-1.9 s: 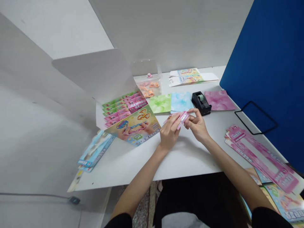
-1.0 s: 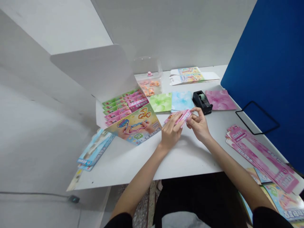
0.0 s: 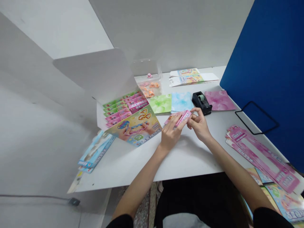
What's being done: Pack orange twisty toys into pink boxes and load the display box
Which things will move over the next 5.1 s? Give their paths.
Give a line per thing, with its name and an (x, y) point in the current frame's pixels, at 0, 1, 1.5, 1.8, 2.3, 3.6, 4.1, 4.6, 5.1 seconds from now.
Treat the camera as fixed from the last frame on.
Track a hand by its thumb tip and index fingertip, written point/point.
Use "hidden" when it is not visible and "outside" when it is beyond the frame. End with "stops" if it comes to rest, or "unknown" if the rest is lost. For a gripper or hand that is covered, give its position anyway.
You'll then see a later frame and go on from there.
pink toy box: (181, 119) (182, 121) (184, 125) (183, 126) (185, 126) (187, 121) stops
left hand: (181, 125)/(189, 119) (182, 128)/(183, 120) (185, 131)/(184, 124) (186, 131)/(182, 119) (186, 132)/(182, 121) (185, 127)/(176, 111) stops
right hand: (186, 118)/(191, 113) (186, 127)/(185, 110) (187, 127)/(183, 118) (186, 125)/(182, 118) (187, 126)/(185, 119) (204, 105)/(208, 106) (205, 102)/(208, 104) (205, 104)/(210, 105) (206, 106)/(212, 106)

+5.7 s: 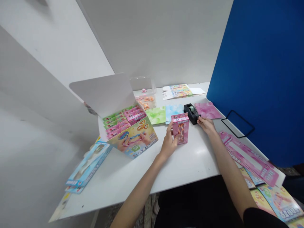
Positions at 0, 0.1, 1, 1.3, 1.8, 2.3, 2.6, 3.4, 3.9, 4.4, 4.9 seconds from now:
pink toy box: (181, 129) (180, 129) (176, 129) (174, 129) (174, 129) (173, 130) (174, 133) (174, 139) stops
left hand: (179, 135)/(171, 121) (179, 134)/(172, 121) (172, 134)/(181, 125) (175, 132)/(177, 126) (174, 133)/(179, 126) (172, 134)/(179, 127) (174, 135)/(180, 130) (187, 146)/(171, 125) (188, 145)/(174, 128) stops
right hand: (196, 117)/(200, 118) (195, 119)/(200, 120) (187, 120)/(187, 123) (184, 122)/(186, 126) (183, 122)/(185, 126) (182, 124)/(185, 127) (182, 129)/(185, 131) (194, 114)/(196, 115) (195, 114)/(198, 115) stops

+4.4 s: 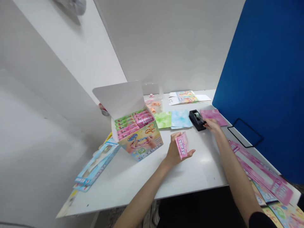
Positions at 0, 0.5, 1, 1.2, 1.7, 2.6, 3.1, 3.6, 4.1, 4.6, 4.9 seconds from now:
pink toy box: (182, 145) (182, 145) (183, 145) (183, 145) (187, 147) (183, 138) (180, 137) (180, 137) (181, 138) stops
left hand: (195, 152)/(182, 134) (194, 151)/(182, 133) (194, 149)/(183, 133) (196, 152)/(183, 133) (200, 160)/(190, 137) (185, 141)/(186, 137) (182, 139)/(183, 134) (183, 139)/(185, 135) (183, 140)/(186, 136) stops
right hand: (201, 118)/(205, 119) (203, 120)/(206, 121) (202, 122)/(207, 122) (202, 122)/(206, 123) (201, 121)/(205, 124) (191, 127)/(192, 129) (186, 131)/(189, 135) (186, 132)/(188, 135) (185, 132)/(188, 136) (185, 133)/(188, 136) (190, 128)/(184, 133)

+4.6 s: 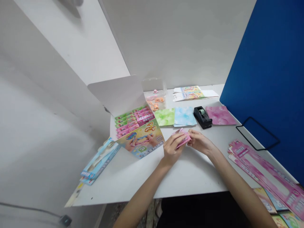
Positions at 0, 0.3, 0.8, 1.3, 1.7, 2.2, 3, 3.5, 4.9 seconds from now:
pink toy box: (183, 138) (183, 140) (182, 139) (187, 149) (187, 141) (187, 132) (132, 109) (121, 122) (137, 134)
colorful display box with white lid: (139, 131) (139, 131) (139, 131) (139, 131) (139, 131) (139, 131) (139, 131) (139, 131) (153, 144)
left hand: (186, 141)/(187, 136) (187, 142)/(186, 135) (188, 142)/(185, 135) (193, 147)/(176, 128) (132, 126)/(136, 129) (132, 133)/(132, 132) (120, 135)/(130, 134) (117, 134)/(130, 136) (142, 139)/(148, 131)
right hand: (188, 133)/(191, 136) (194, 128)/(187, 133) (191, 130)/(183, 128) (197, 153)/(179, 130) (197, 136)/(190, 132) (201, 125)/(195, 125) (132, 98)/(143, 104) (112, 119)/(124, 119) (131, 137)/(139, 133)

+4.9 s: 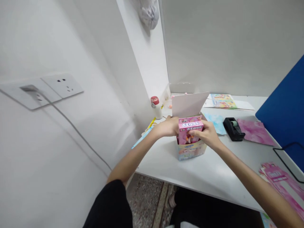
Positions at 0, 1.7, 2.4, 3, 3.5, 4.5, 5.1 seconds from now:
pink toy box: (190, 130) (192, 124) (187, 130) (190, 131) (184, 133) (186, 139) (184, 145)
right hand: (187, 132)/(189, 130) (192, 121)/(192, 123) (185, 133)/(186, 132) (187, 135)/(191, 136) (182, 139)/(188, 138) (188, 134)/(185, 136) (188, 143)/(180, 128)

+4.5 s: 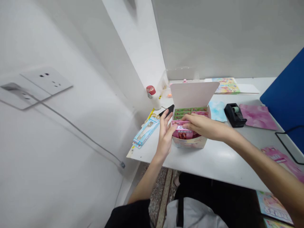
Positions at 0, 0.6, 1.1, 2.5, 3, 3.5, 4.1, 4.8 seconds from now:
pink toy box: (183, 129) (182, 136) (198, 140) (188, 146) (177, 142) (179, 144) stops
pink toy box: hidden hidden hidden (187, 137) (178, 132) (175, 132) (178, 136) (175, 134)
left hand: (176, 124)/(168, 110) (177, 132)/(169, 116) (196, 153)/(179, 136) unknown
right hand: (185, 125)/(182, 127) (186, 133)/(177, 119) (198, 136)/(192, 121) (201, 139)/(197, 138) (191, 131)/(189, 134) unknown

